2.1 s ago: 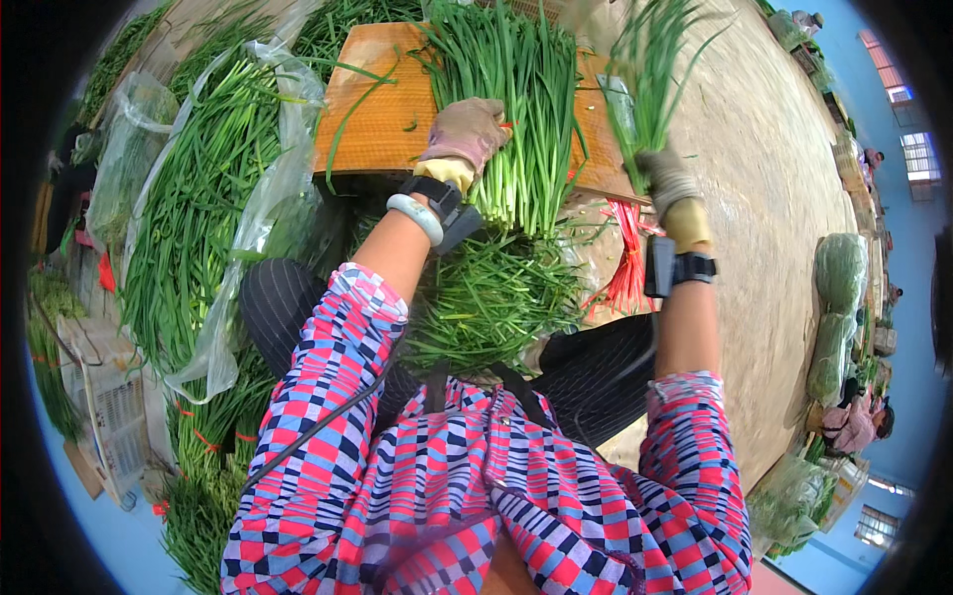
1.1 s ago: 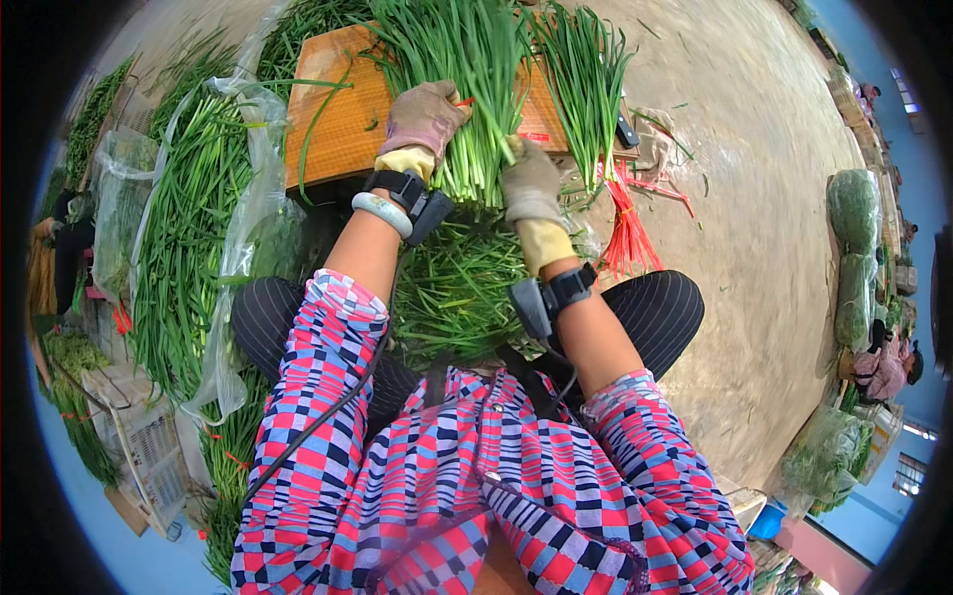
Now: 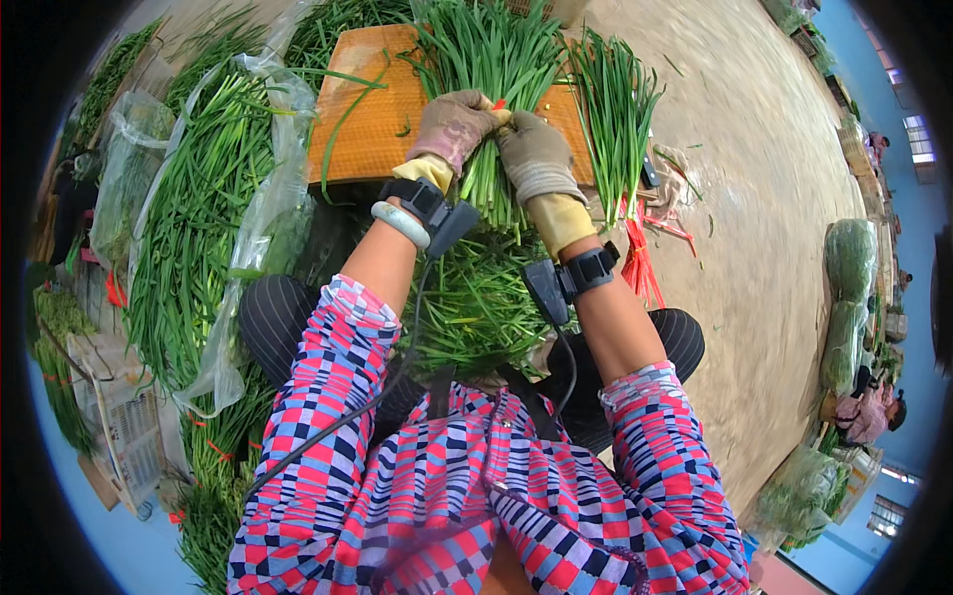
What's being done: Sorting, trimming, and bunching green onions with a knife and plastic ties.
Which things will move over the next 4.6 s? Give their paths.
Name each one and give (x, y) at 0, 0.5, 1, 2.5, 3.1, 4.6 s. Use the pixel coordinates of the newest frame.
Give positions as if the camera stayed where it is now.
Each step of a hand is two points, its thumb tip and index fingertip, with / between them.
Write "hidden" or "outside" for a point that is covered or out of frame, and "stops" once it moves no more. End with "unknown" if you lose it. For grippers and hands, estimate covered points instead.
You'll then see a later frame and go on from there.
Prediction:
red plastic tie: (499, 106) (501, 120) (500, 125) (501, 118) (511, 134) (507, 136)
left hand: (507, 114)/(496, 118) (495, 130)/(491, 126) (504, 138)/(497, 126) (505, 126)/(493, 119) stops
right hand: (501, 128)/(513, 128) (512, 129)/(514, 127) (508, 138)/(511, 133) (508, 150)/(514, 152) (521, 172)/(531, 167) (514, 164)/(517, 169)

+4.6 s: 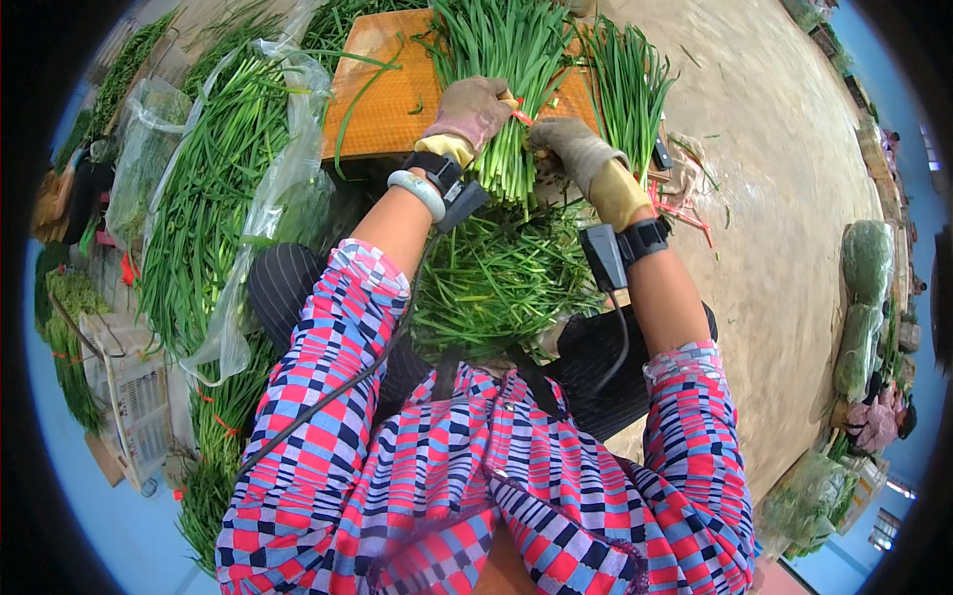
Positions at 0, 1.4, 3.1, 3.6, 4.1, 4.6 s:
red plastic tie: (521, 116) (506, 109) (510, 109) (510, 110) (504, 98) hidden
left hand: (515, 103)/(504, 99) (498, 93)/(490, 97) (494, 97)/(489, 97) (496, 100)/(490, 100) (508, 103)/(499, 99) (497, 106)/(494, 102)
right hand: (528, 143)/(531, 149) (510, 175)/(516, 192) (524, 180)/(529, 171) (521, 171)/(525, 175) (517, 97)/(525, 80) (516, 100)/(519, 97)

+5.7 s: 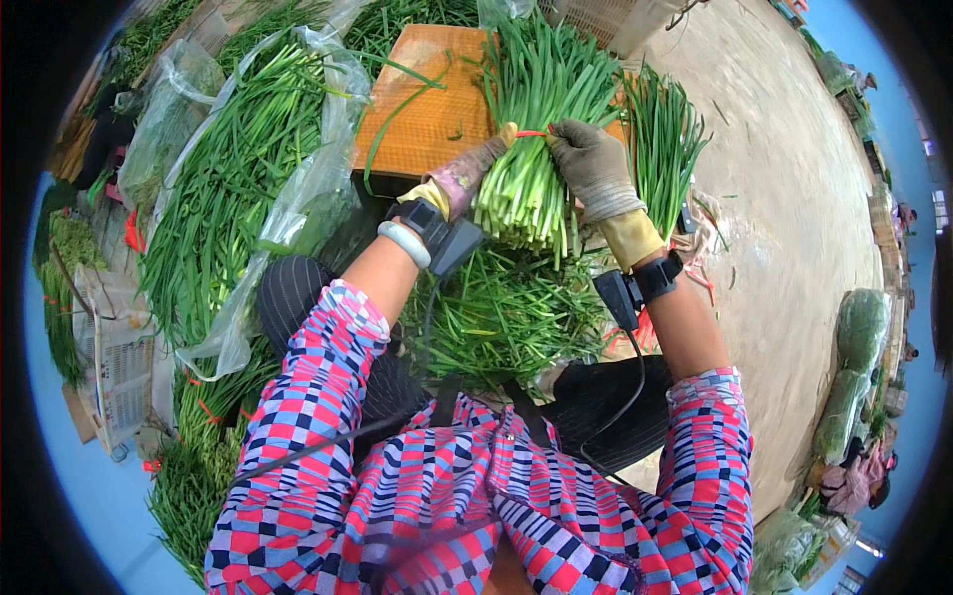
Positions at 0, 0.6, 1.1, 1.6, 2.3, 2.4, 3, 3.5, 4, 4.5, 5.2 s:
tied bunch of green onions: (539, 112) (599, 46) outside (498, 28) (427, 20) (402, 46) (435, 86) (432, 87) (427, 87) (448, 90) (454, 92)
red plastic tie: (532, 134) outside (501, 2) (535, 145) (506, 74) (478, 75) hidden hidden (490, 119) hidden hidden
cleaver with black handle: (685, 219) (685, 219) (685, 219) (685, 219) (685, 219) (685, 219) (685, 219) (685, 219) hidden hidden (702, 179)
left hand: (517, 146)/(525, 155) (671, 319)/(673, 288) (386, 47)/outside (521, 106)/(523, 38) (494, 82)/(483, 40) (470, 86)/(460, 54) (500, 150)/(526, 64) (499, 159)/(527, 76) (487, 152)/(513, 73) (528, 155)/(586, 110) (528, 163)/(566, 118)
right hand: (552, 142)/(555, 135) outside outside (617, 121)/(640, 68) (567, 98)/(578, 28) (564, 127)/(556, 95) (600, 132)/(613, 120) (576, 117)/(582, 108) (551, 110)/(562, 103) (649, 151)/(657, 140) (685, 195)/(695, 184)

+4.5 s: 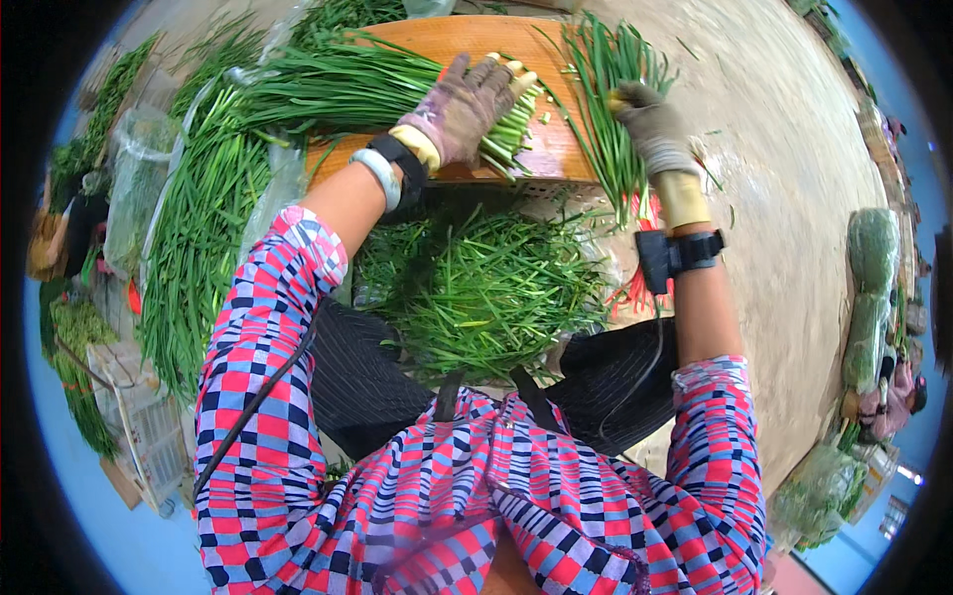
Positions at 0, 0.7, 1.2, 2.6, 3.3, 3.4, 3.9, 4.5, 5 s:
tied bunch of green onions: (380, 92) (388, 91) (370, 101) (385, 103) (380, 101) (381, 99) (341, 97) (520, 69) (766, 436)
cleaver with black handle: hidden (669, 120) (730, 135) (535, 135) (519, 107) (525, 92) (656, 100) (644, 112) (644, 112)
left hand: (479, 135)/(526, 75) (482, 143)/(512, 87) (480, 128)/(500, 69) (484, 128)/(499, 98) (482, 124)/(494, 97) (488, 127)/(499, 98) (410, 128)/(441, 53) (673, 0)/outside (673, 369)/(732, 354)
right hand: (607, 101)/(614, 89) (658, 140)/(667, 126) (740, 222)/(738, 193) (522, 220)/(546, 212) (504, 168)/(512, 176) (505, 154)/(513, 161) (656, 147)/(671, 146) (545, 49)/outside (806, 542)/(832, 496)

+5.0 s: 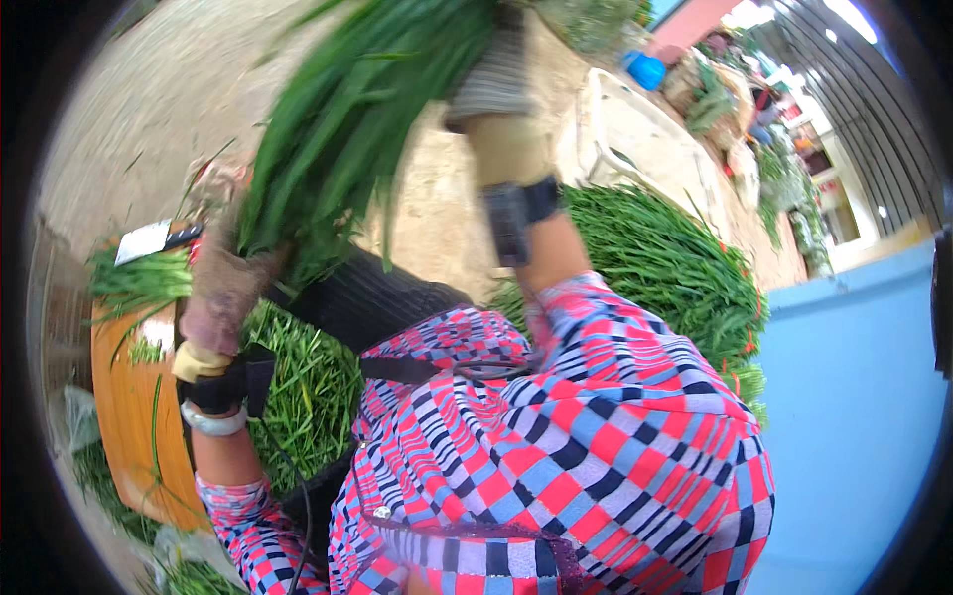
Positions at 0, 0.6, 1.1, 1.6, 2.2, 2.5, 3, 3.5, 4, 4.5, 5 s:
small handful of green onions: (141, 278) (141, 278) (141, 278) (116, 293) (120, 300) (149, 404) (79, 296) (124, 312) (82, 395) stops
large loose bunch of green onions: hidden hidden hidden hidden hidden outside outside outside outside outside (149, 488)
cut onion ends: (146, 351) (146, 351) (140, 363) (173, 348) hidden hidden hidden hidden hidden hidden hidden
long stray onion leaf: (156, 424) (156, 424) (156, 424) (156, 424) (175, 439) (224, 498) hidden hidden hidden hidden hidden
left hand: (272, 250)/(256, 182) (129, 428)/(124, 429) (142, 354)/(130, 366) (193, 344)/(180, 336) (150, 456)/(141, 476) (204, 406)/(207, 397) outside outside outside outside (144, 500)/(116, 462)
right hand: (527, 1)/outside (737, 203)/(731, 196) (183, 231)/(179, 188) (174, 280)/(151, 255) (178, 276)/(153, 271) (195, 329)/(169, 350) (151, 253)/(118, 251) (167, 269)/(121, 257) unknown

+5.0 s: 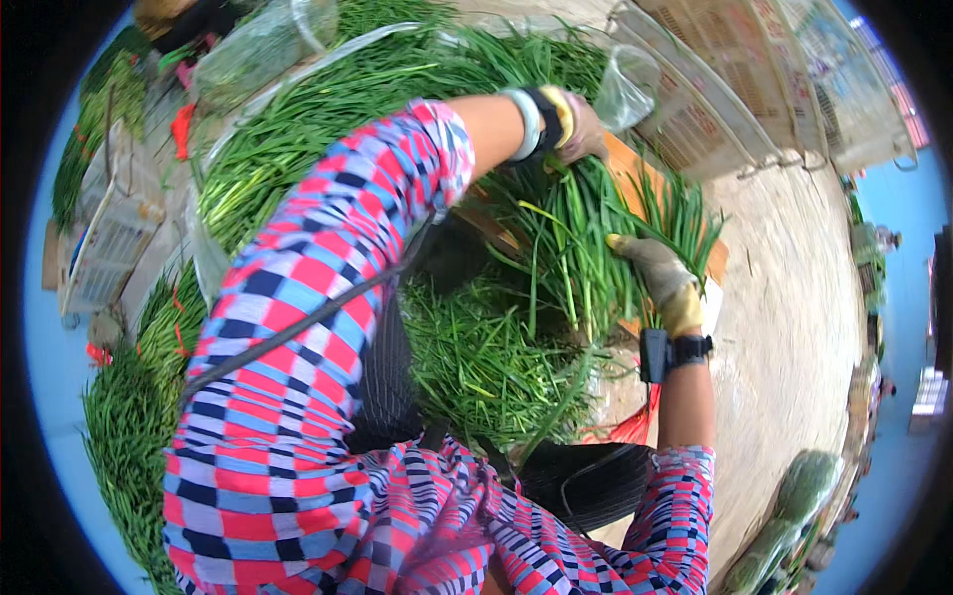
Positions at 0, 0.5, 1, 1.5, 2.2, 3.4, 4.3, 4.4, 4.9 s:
large loose bunch of green onions: (558, 186) (566, 186) (623, 200) (677, 184) (547, 151) (502, 160) (535, 178) (526, 167) (511, 138)
left hand: (551, 155)/(602, 154) (526, 239)/(509, 215) (623, 195)/(636, 181) (649, 207)/(666, 164) (540, 36)/(553, 48) (479, 167)/(476, 137) (579, 279)/(635, 233) (578, 252)/(641, 212) (588, 217)/(621, 173)
right hand: (614, 240)/(606, 241) (642, 213)/(654, 209) (629, 201)/(632, 184) (655, 228)/(663, 204) (658, 259)/(664, 238) (696, 281)/(708, 265) (710, 361)/(730, 354) (716, 364)/(734, 356) (672, 374)/(690, 365)

